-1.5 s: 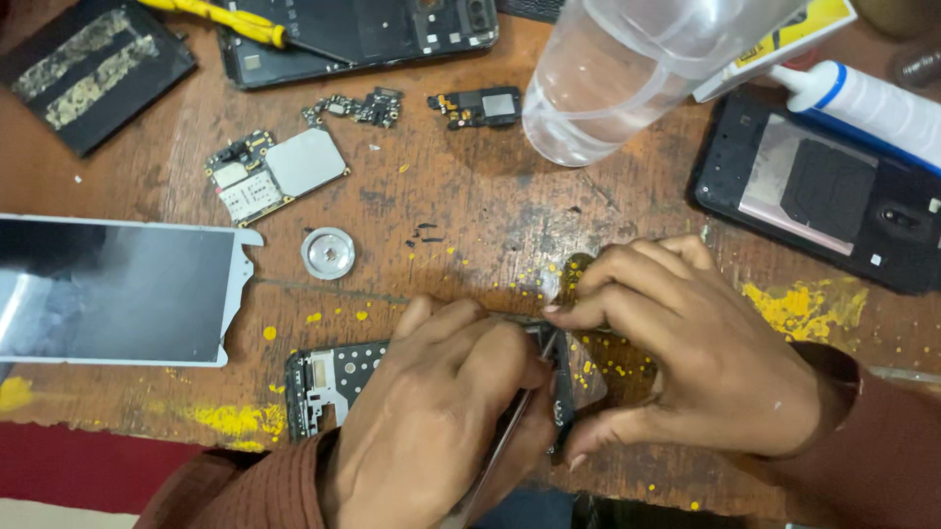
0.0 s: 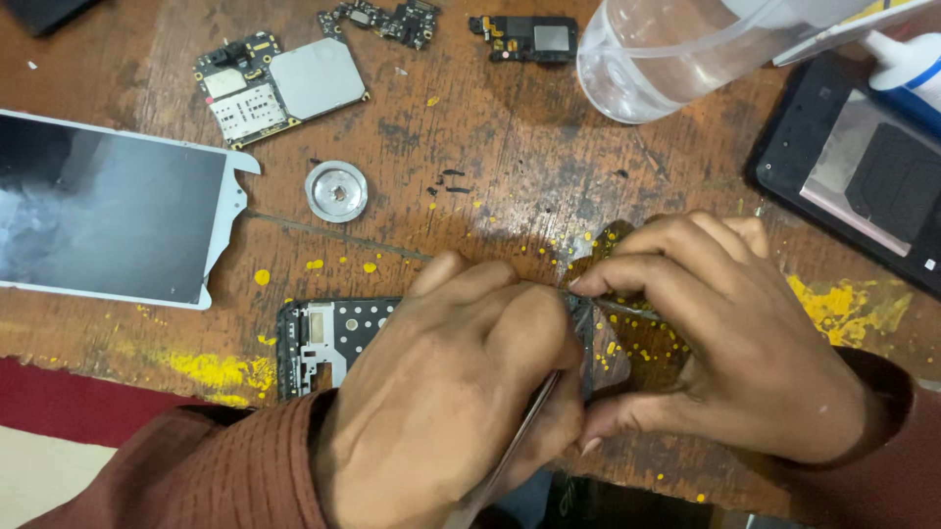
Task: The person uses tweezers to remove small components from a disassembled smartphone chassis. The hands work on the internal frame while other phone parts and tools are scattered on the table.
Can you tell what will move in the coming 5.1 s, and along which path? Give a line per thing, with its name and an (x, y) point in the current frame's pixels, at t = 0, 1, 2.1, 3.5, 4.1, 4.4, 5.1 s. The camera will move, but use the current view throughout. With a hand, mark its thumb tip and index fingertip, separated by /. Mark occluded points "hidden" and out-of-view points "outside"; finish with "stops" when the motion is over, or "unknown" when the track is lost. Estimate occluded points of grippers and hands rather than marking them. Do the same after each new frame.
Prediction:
metal tweezers: (526, 420) (531, 424) (527, 423) (521, 427) (516, 438) stops
left hand: (573, 408)/(551, 363) (558, 434)/(544, 396) (562, 414)/(545, 371) (574, 379)/(550, 342) (572, 403)/(556, 357) (573, 389)/(558, 347) (571, 397)/(553, 349)
right hand: (602, 458)/(589, 285) (591, 450)/(592, 286) (589, 445)/(589, 283) (586, 448)/(587, 272) (589, 451)/(586, 277) (589, 443)/(589, 271) (588, 452)/(586, 276)

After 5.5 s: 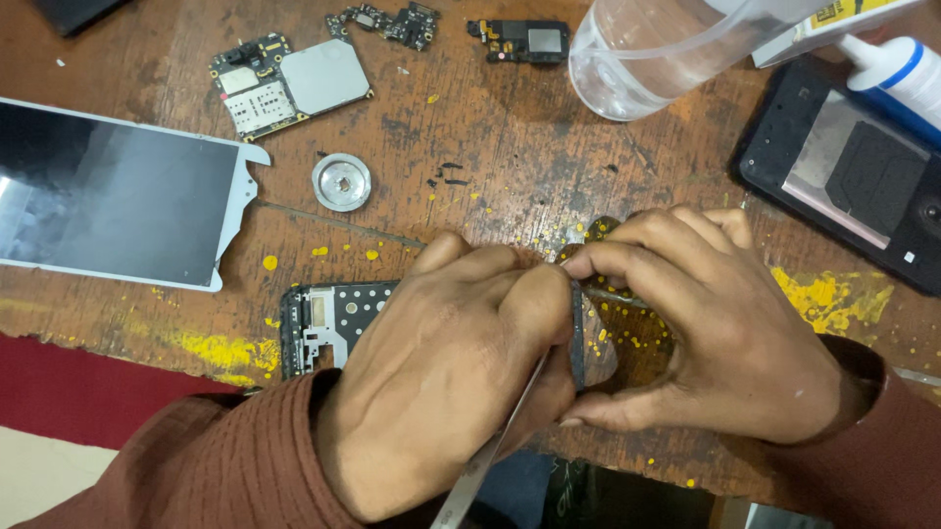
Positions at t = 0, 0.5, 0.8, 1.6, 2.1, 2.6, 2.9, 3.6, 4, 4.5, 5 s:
metal tweezers: (509, 414) (509, 416) (507, 411) (506, 412) (504, 413) (504, 411) (500, 409) (505, 406) (468, 406) (454, 420) (451, 420)
left hand: (559, 369)/(543, 328) (561, 370)/(544, 332) (565, 363)/(546, 325) (563, 374)/(541, 336) (558, 377)/(543, 335) (562, 370)/(547, 329) (564, 362)/(544, 324) (559, 360)/(540, 327) (541, 357)/(520, 319) (542, 333)/(509, 305) (533, 337)/(500, 304)
right hand: (580, 431)/(579, 264) (580, 433)/(582, 261) (577, 433)/(581, 262) (585, 426)/(580, 263) (583, 424)/(577, 264) (583, 424)/(581, 262) (583, 419)/(583, 259) (580, 422)/(579, 260) (586, 370)/(571, 264) (583, 313)/(596, 282) (589, 316)/(615, 288)

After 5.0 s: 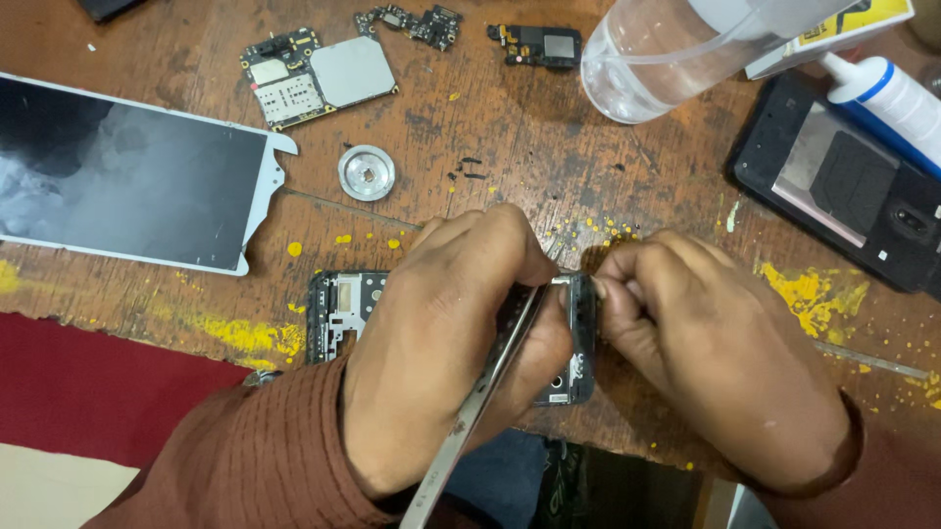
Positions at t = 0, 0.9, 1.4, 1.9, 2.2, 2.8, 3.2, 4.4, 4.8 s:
metal tweezers: (479, 397) (493, 387) (493, 387) (495, 396) (498, 392) (504, 394) (510, 390) stops
right hand: (597, 306)/(622, 280) (613, 240)/(625, 221) (604, 307)/(604, 276) (606, 339)/(610, 307) (616, 351)/(616, 283) (611, 404)/(603, 299) (602, 312)/(608, 268) (622, 222)/(633, 217) (606, 205)/(600, 170)

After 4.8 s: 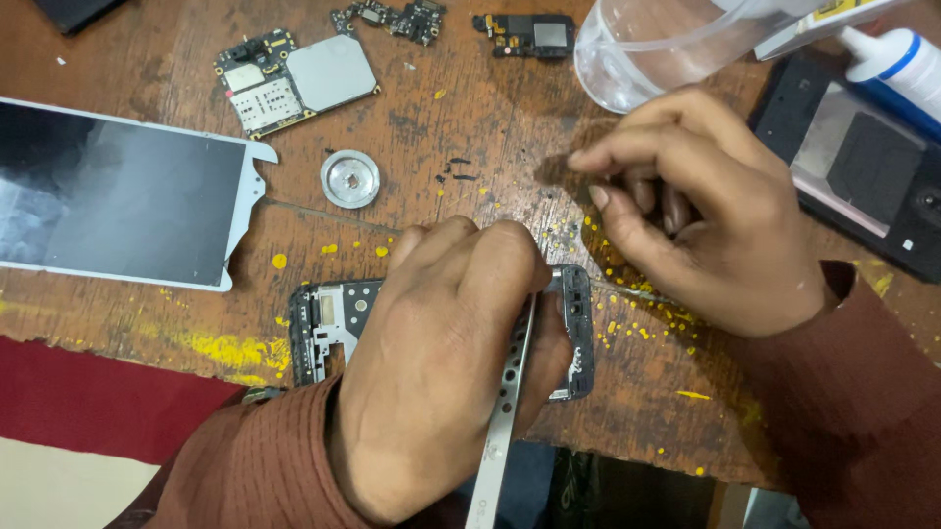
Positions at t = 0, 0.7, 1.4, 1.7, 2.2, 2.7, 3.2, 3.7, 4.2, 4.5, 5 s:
left hand: (550, 335)/(528, 293) (556, 347)/(540, 316) (565, 342)/(562, 322) (565, 361)/(555, 332) (562, 358)/(551, 333) (564, 343)/(563, 319) (562, 362)/(551, 334) (559, 366)/(549, 338) (558, 350)/(553, 322) (562, 346)/(551, 321) (562, 340)/(559, 311)
right hand: (606, 201)/(598, 164) (607, 432)/(580, 243) (598, 421)/(582, 256) (598, 417)/(581, 256) (597, 413)/(580, 249) (601, 403)/(587, 238) (604, 401)/(586, 240) (607, 398)/(584, 242) (603, 401)/(584, 245) stops

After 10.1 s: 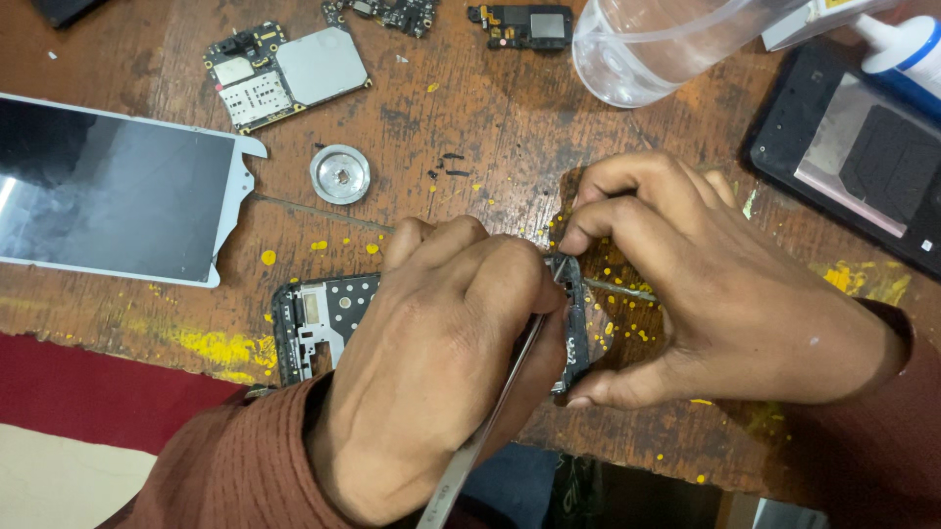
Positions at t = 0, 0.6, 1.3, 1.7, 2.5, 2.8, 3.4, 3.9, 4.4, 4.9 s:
metal tweezers: (496, 400) (498, 403) (501, 401) (502, 398) (494, 402) (489, 404) (479, 404) (493, 406) (489, 409) (465, 406)
left hand: (554, 327)/(539, 314) (564, 332)/(545, 313) (560, 335)/(545, 308) (558, 333)/(540, 310) (553, 336)/(536, 314) (552, 344)/(534, 313) (545, 336)/(525, 303) (537, 363)/(522, 323) (552, 354)/(541, 329) (551, 345)/(525, 325)
right hand: (589, 414)/(572, 240) (590, 420)/(575, 237) (586, 415)/(574, 242) (589, 420)/(572, 244) (593, 425)/(572, 236) (593, 377)/(572, 253) (572, 267)/(612, 242) (599, 247)/(605, 219) (590, 287)/(588, 250) (585, 287)/(581, 249)

